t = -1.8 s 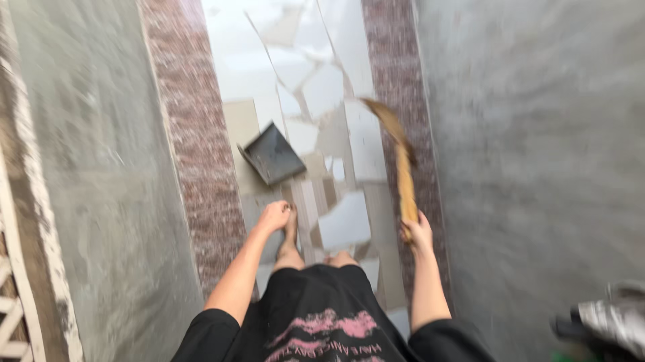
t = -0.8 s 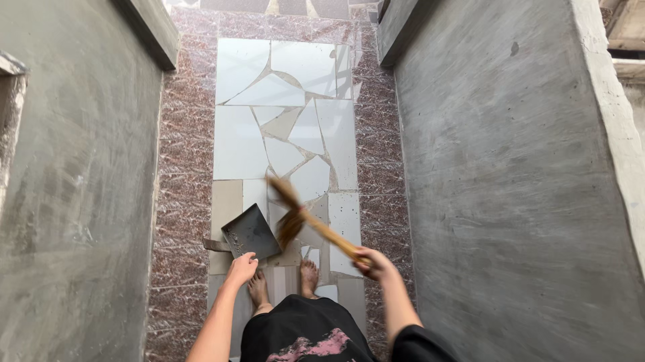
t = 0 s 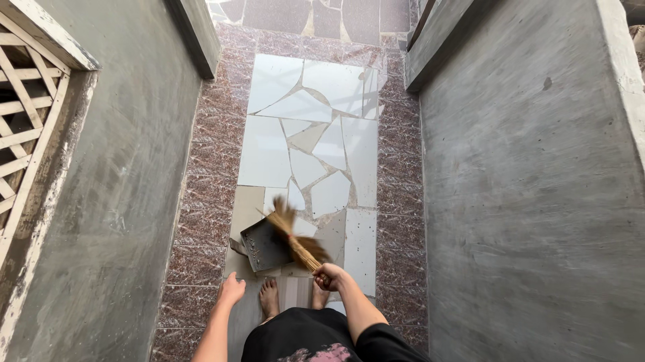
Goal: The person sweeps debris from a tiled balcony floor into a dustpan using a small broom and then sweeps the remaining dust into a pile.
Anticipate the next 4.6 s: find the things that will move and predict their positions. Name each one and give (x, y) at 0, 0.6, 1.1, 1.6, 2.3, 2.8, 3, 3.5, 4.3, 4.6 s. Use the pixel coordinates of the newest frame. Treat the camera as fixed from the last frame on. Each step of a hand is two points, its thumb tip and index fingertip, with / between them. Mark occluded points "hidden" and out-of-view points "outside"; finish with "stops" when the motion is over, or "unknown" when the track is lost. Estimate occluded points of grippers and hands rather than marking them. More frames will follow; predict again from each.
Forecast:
small straw broom: (295, 242) (405, 227) (294, 250) (412, 225) (331, 229) (391, 232) (320, 248) (371, 234) (297, 251) (381, 235)
left hand: (246, 276)/(234, 265) (264, 268)/(256, 256) (248, 276)/(239, 270) (270, 276)/(263, 266) (276, 263)/(269, 253) (259, 277)/(253, 270) (252, 276)/(245, 269) (276, 262)/(270, 256) (256, 271)/(251, 268) (267, 265)/(261, 261)
right hand: (312, 271)/(315, 273) (385, 278)/(401, 274) (325, 290)/(325, 288) (397, 272)/(402, 262) (381, 293)/(384, 270) (370, 269)/(374, 267) (326, 282)/(331, 282) (415, 304)/(422, 280) (352, 294)/(349, 268) (418, 293)/(425, 270)

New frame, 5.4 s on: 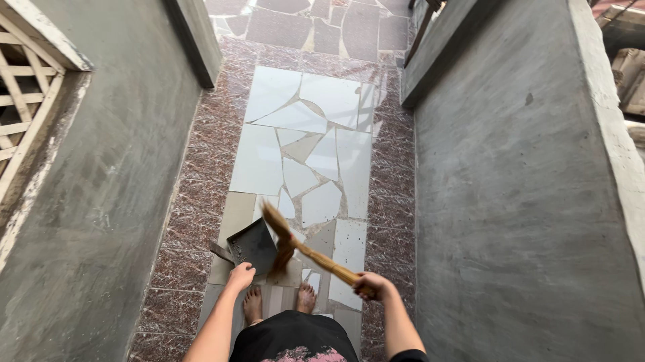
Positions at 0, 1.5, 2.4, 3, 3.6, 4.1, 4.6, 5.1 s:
small straw broom: (300, 247) (391, 227) (301, 237) (354, 231) (298, 232) (346, 235) (279, 229) (392, 227)
left hand: (257, 265)/(251, 260) (260, 256)/(255, 251) (247, 265)/(243, 261) (251, 255)/(246, 251) (254, 252)/(251, 248) (234, 240)/(235, 236) (254, 238)/(255, 235) (274, 238)/(274, 237)
right hand: (350, 287)/(346, 277) (401, 272)/(402, 270) (354, 266)/(350, 257) (345, 268)/(348, 269) (359, 275)/(357, 266) (337, 263)/(342, 265) (336, 270)/(340, 258) (389, 260)/(396, 264)

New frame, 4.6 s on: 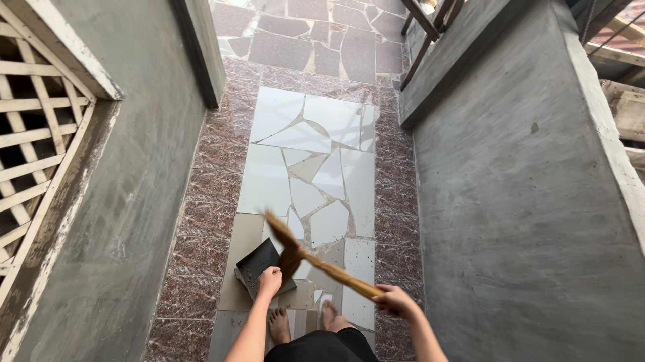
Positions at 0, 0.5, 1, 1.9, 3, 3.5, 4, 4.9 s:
small straw broom: (306, 256) (415, 249) (320, 276) (326, 261) (335, 261) (315, 247) (399, 237) (377, 237)
left hand: (281, 267)/(281, 264) (302, 266)/(301, 265) (315, 269)/(310, 266) (282, 269)/(277, 266) (261, 299)/(258, 297) (284, 269)/(282, 267) (264, 293)/(262, 291) (281, 279)/(279, 276)
right hand: (370, 296)/(370, 283) (416, 282)/(422, 285) (368, 285)/(362, 278) (342, 287)/(346, 291) (343, 282)/(349, 284) (389, 268)/(386, 262) (386, 267)/(389, 271) (425, 269)/(423, 267)

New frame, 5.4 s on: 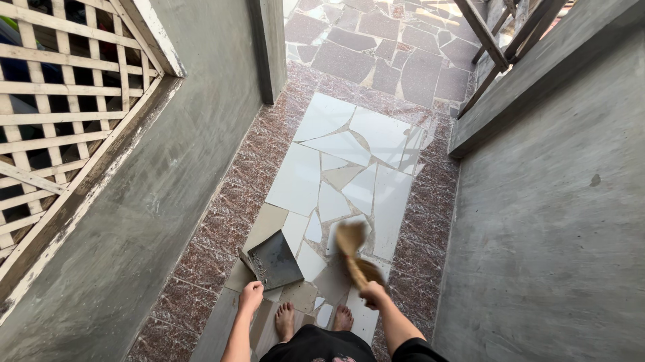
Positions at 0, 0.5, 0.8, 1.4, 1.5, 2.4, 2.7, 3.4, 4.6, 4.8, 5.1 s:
small straw broom: (353, 261) (330, 248) (423, 231) (311, 251) (294, 254) (399, 224) (321, 246) (451, 220) (448, 187) (496, 175) (424, 196)
left hand: (264, 280)/(263, 277) (304, 258)/(303, 256) (308, 265)/(303, 261) (283, 270)/(281, 271) (288, 260)/(285, 261) (321, 254)/(316, 252) (322, 259)/(317, 258) (335, 239)/(333, 238) (355, 225)/(351, 224) (389, 218)/(381, 217) (393, 229)/(385, 227)
right hand: (359, 295)/(363, 296) (387, 284)/(385, 278) (444, 272)/(445, 272) (343, 266)/(348, 270) (342, 264)/(344, 269) (403, 250)/(406, 254) (361, 248)/(367, 252) (468, 250)/(476, 258) (500, 200)/(500, 205) (488, 199)/(490, 204) (446, 215)/(449, 218)

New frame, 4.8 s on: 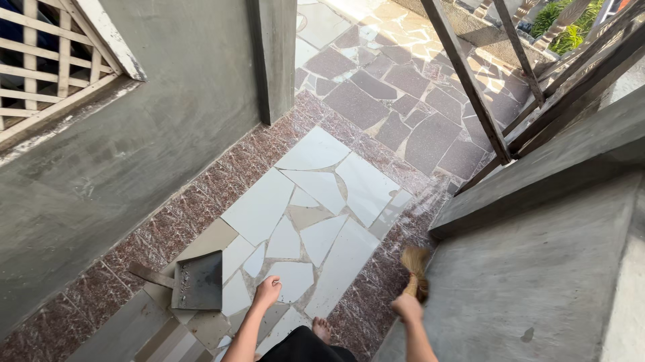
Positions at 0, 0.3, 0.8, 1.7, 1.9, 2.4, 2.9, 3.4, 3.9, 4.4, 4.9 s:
small straw broom: (414, 279) (336, 270) (333, 255) (365, 226) (365, 215) (462, 177) (377, 182) (375, 152) (399, 134) (349, 142) (351, 81)
left hand: (283, 280)/(281, 275) (282, 294)/(279, 287) (296, 270)/(293, 266) (344, 242)/(337, 241) (360, 234)/(353, 233) (391, 196)/(385, 194) (355, 190)/(348, 191) (362, 197)/(355, 199) (367, 181)/(361, 182) (337, 139)/(332, 140) (321, 135)/(316, 137)
right hand: (395, 301)/(397, 307) (348, 300)/(351, 304) (386, 289)/(383, 287) (387, 246)/(382, 238) (410, 221)/(406, 217) (469, 190)/(468, 191) (402, 189)/(400, 190) (422, 153)/(419, 149) (410, 149)/(414, 149) (389, 111)/(385, 114) (366, 99)/(365, 96)

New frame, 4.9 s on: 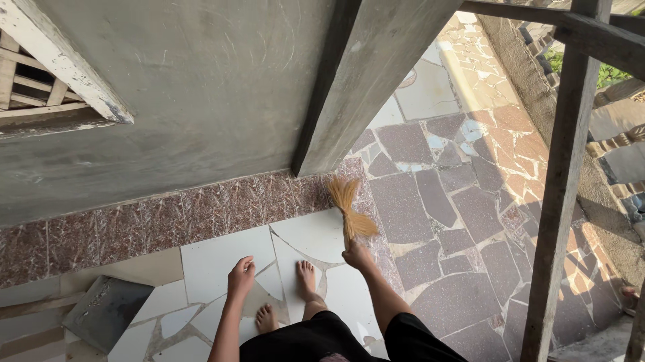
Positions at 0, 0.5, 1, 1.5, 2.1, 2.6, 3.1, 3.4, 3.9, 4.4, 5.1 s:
small straw broom: (348, 214) (297, 241) (349, 185) (324, 223) (368, 206) (336, 235) (364, 207) (321, 230) (366, 194) (306, 222) (347, 203)
left hand: (255, 260)/(253, 253) (285, 241)/(282, 238) (288, 245)/(283, 243) (298, 241)/(292, 238) (318, 243)/(312, 239) (323, 238)/(319, 236) (311, 246)/(308, 242) (305, 241)/(301, 238) (306, 228)/(301, 224) (279, 256)/(274, 254) (295, 238)/(291, 234)
right hand: (343, 250)/(349, 241) (346, 243)/(341, 235) (359, 229)/(355, 219) (375, 232)/(367, 223) (363, 232)/(371, 226) (403, 235)/(396, 238) (358, 238)/(362, 232) (351, 241)/(348, 240) (403, 220)/(399, 220) (343, 230)/(338, 222) (353, 235)/(355, 224)

